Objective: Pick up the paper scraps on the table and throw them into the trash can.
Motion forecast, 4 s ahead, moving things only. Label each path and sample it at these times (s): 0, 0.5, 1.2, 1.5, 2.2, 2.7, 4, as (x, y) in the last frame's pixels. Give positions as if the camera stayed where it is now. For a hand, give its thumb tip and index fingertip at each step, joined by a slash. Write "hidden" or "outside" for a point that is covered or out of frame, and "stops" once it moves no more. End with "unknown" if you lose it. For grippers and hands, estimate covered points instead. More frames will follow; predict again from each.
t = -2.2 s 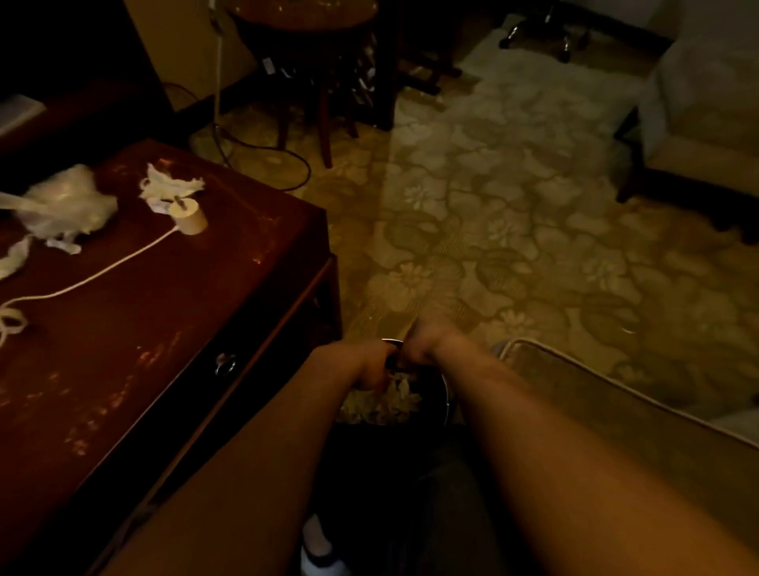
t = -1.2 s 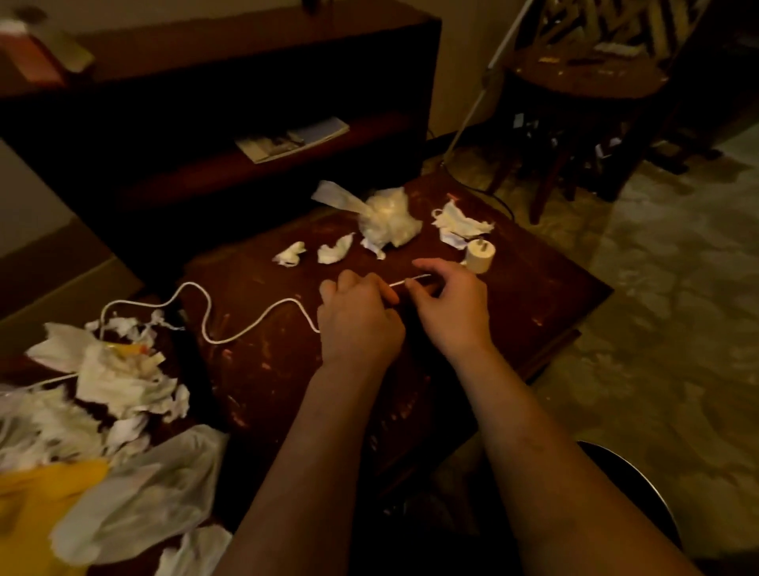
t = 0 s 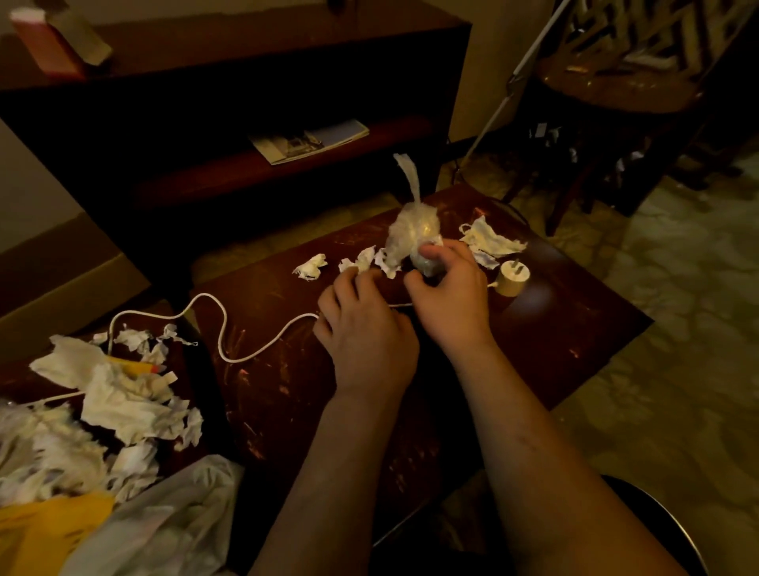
crumpled clear plastic bag: (414, 232) (631, 344) (720, 560) outside hidden hidden hidden
white charger plug with cable: (512, 278) (512, 278) (512, 278) (512, 278) (512, 278) (420, 311) (392, 318)
small white paper scrap: (485, 258) (485, 258) (485, 258) (485, 258) (485, 258) (479, 254) (675, 484)
left hand: (394, 308)/(371, 265) (590, 351)/(598, 318) (701, 573)/(687, 542) (684, 537)/(664, 488) (434, 338)/(399, 294) (445, 333)/(441, 283) (715, 509)/(704, 497)
right hand: (409, 267)/(420, 246) (601, 377)/(626, 340) (703, 544)/(709, 533) (683, 516)/(685, 508) (492, 305)/(544, 255) (485, 307)/(482, 255) (702, 517)/(695, 504)

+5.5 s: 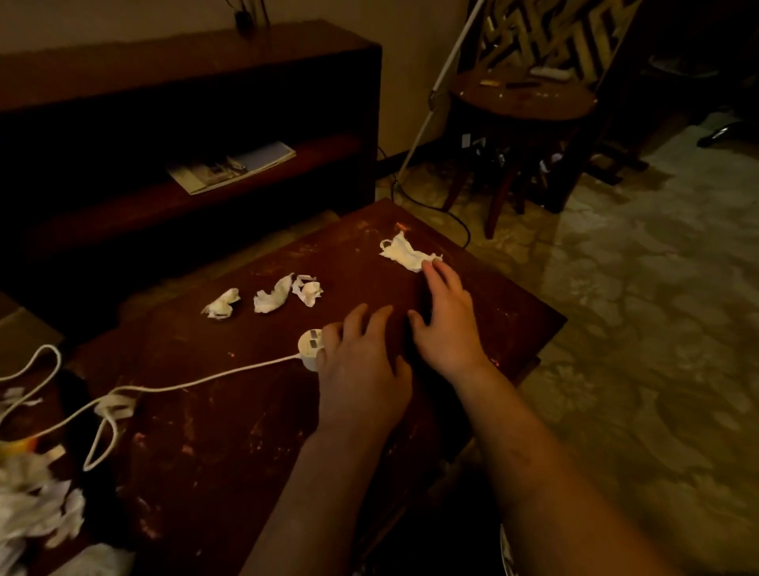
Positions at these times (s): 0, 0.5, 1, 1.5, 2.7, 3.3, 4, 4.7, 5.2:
flat torn white tissue: (410, 254) (395, 271) (465, 356) (623, 526) hidden hidden hidden hidden hidden
tiny curled paper scrap: (385, 245) (385, 245) (385, 245) (385, 245) (385, 245) (395, 267) (638, 526) hidden hidden
left hand: (405, 350)/(386, 293) (397, 345)/(379, 288) (464, 358)/(479, 351) (635, 543)/(626, 530) (392, 336)/(382, 275) (387, 338)/(373, 271) (639, 555)/(635, 557) (545, 460)/(569, 441) (263, 358)/(243, 308)
right hand: (410, 309)/(429, 257) (400, 292)/(407, 277) (484, 370)/(489, 371) (655, 544)/(650, 528) (391, 283)/(389, 243) (401, 285)/(389, 273) (666, 571)/(667, 556) (557, 465)/(553, 468) (303, 318)/(296, 315)

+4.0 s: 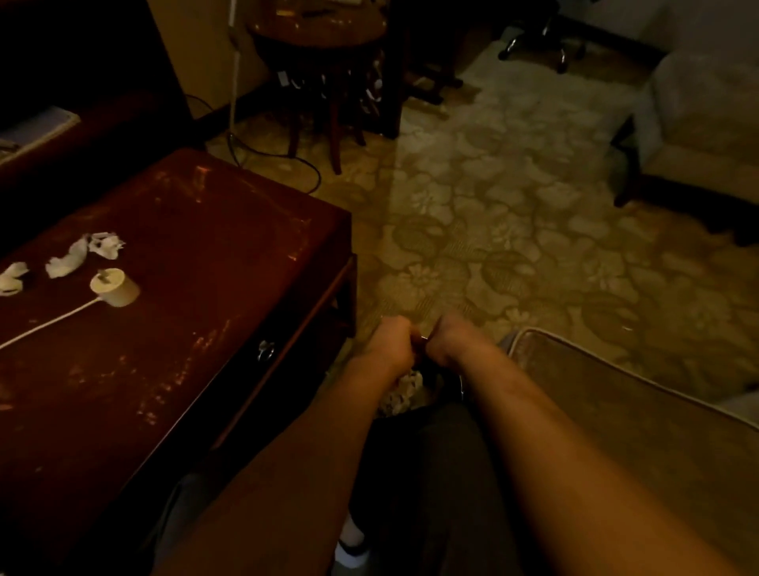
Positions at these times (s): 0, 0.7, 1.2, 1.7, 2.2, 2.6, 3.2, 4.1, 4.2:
small crumpled paper wad: (107, 245) (107, 245) (107, 245) (102, 254) (167, 260) hidden hidden hidden hidden
thin twisted paper strip: hidden hidden hidden hidden (94, 269) (94, 269) (94, 269) (122, 283) (118, 285)
left hand: (414, 353)/(414, 356) (332, 312)/(349, 294) (50, 304)/(11, 266) (68, 276)/(45, 258) (157, 269)/(146, 243) (390, 328)/(394, 316) (325, 297)/(330, 288) (81, 288)/(63, 271) (90, 285)/(79, 268)
right hand: (426, 354)/(432, 347) (341, 313)/(344, 317) (86, 261)/(84, 263) (105, 267)/(103, 247) (171, 253)/(168, 255) (403, 327)/(400, 316) (332, 274)/(337, 276) (121, 281)/(102, 274) (123, 284)/(101, 278)

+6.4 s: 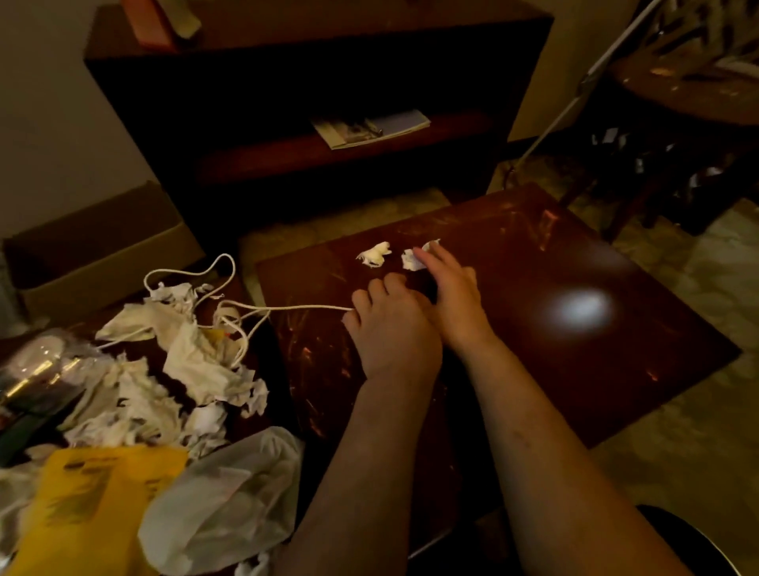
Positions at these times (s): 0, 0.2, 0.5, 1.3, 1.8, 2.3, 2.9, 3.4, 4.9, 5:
elongated crumpled tissue: (417, 257) (418, 266) (434, 296) (744, 537) hidden hidden hidden hidden hidden hidden
left hand: (416, 287)/(400, 274) (402, 284)/(378, 271) (429, 296)/(417, 272) outside/(742, 526) outside (635, 368)/(646, 354) (400, 302)/(388, 275) (383, 296)/(352, 276) (717, 574)/(712, 509) (708, 552)/(695, 494)
right hand: (418, 293)/(415, 255) (410, 282)/(407, 255) (436, 295)/(429, 286) outside outside (628, 375)/(615, 385) (399, 284)/(391, 251) (373, 282)/(360, 260) outside (750, 542)/(732, 523)

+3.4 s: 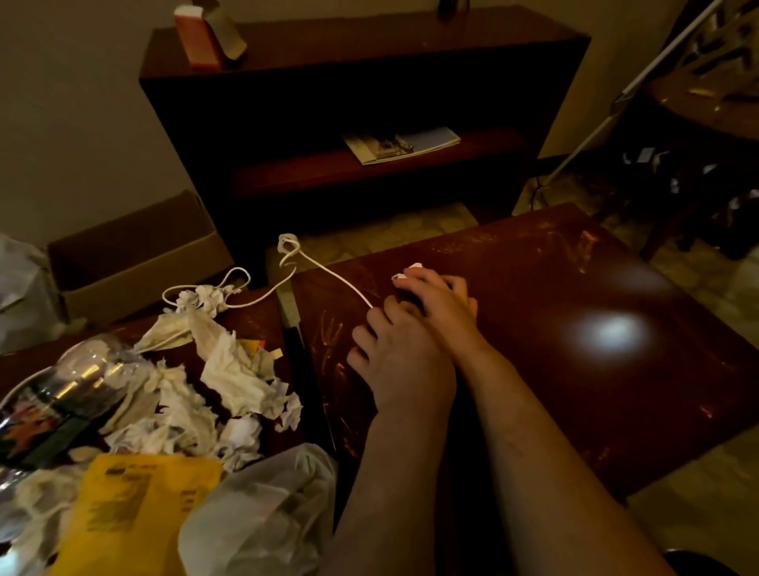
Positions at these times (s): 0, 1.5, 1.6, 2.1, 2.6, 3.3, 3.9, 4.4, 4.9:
translucent white plastic wrapper: (261, 513) (261, 513) (261, 513) (261, 513) (292, 486) (343, 455) (689, 558) outside outside
left hand: (420, 316)/(388, 294) outside outside (404, 562)/(415, 491) (236, 500)/(250, 467) outside/(311, 504) outside outside outside
right hand: (408, 300)/(394, 277) outside outside (399, 538)/(393, 514) outside/(232, 487) (348, 555)/(314, 536) outside outside outside

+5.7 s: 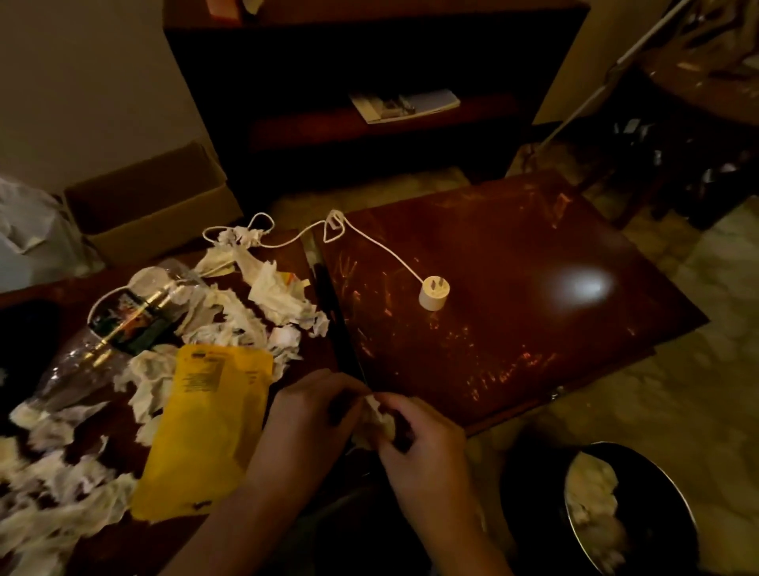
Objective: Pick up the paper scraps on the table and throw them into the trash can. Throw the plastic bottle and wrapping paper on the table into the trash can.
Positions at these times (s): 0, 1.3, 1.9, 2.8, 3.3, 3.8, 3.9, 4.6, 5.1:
yellow packaging pouch: (204, 430) (204, 430) (204, 430) (204, 430) (204, 430) (204, 430) (204, 430) (223, 410) (420, 398)
left hand: (362, 413)/(372, 398) (644, 495)/(672, 500) (634, 476)/(659, 483) (532, 436)/(547, 400) (457, 444)/(473, 403) (430, 439)/(435, 390) (393, 437)/(387, 377) (174, 467)/(158, 399) (401, 419)/(385, 371)
right hand: (368, 430)/(364, 401) (652, 503)/(647, 499) (629, 485)/(623, 472) (508, 436)/(531, 366) (517, 500)/(542, 439) (481, 530)/(489, 478) (420, 476)/(404, 419) (171, 491)/(224, 368) (416, 442)/(427, 404)

